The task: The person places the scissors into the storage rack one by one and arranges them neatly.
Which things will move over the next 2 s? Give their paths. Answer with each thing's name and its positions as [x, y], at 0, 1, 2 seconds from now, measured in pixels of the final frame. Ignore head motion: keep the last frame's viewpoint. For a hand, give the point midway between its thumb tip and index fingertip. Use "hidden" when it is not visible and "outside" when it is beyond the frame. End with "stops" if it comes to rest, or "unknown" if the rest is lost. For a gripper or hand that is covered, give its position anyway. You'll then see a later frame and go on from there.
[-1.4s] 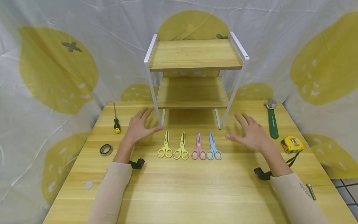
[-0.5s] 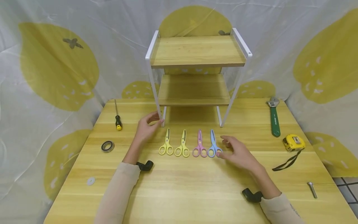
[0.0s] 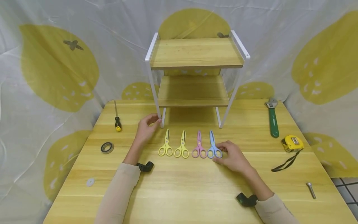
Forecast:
blue scissors: [214, 146] [215, 136] [184, 50]
right hand: [212, 154] [215, 142] [182, 54]

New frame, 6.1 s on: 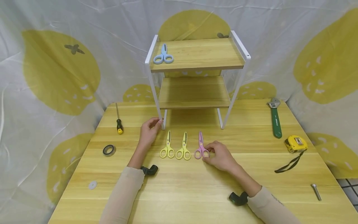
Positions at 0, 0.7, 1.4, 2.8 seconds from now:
pink scissors: [201, 147] [204, 145] [208, 111] [187, 52]
right hand: [200, 155] [204, 152] [211, 120] [185, 52]

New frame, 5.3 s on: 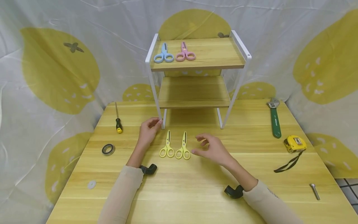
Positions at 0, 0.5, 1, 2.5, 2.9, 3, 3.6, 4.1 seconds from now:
yellow scissors: [183, 147] [183, 147] [184, 147] [192, 135] [202, 111] [209, 96] [212, 49] [207, 50]
right hand: [190, 145] [183, 151] [181, 153] [194, 142] [206, 121] [212, 106] [212, 52] [206, 47]

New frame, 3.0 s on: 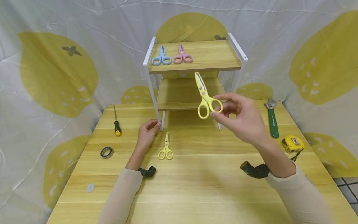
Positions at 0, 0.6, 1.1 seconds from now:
yellow scissors: [206, 98] [208, 51] [203, 52]
right hand: [209, 108] [209, 54] [203, 49]

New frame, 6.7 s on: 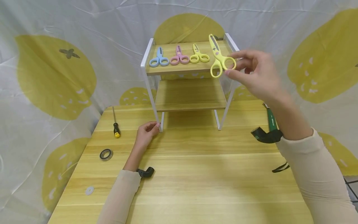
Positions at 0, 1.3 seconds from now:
right hand: [223, 65] [220, 50]

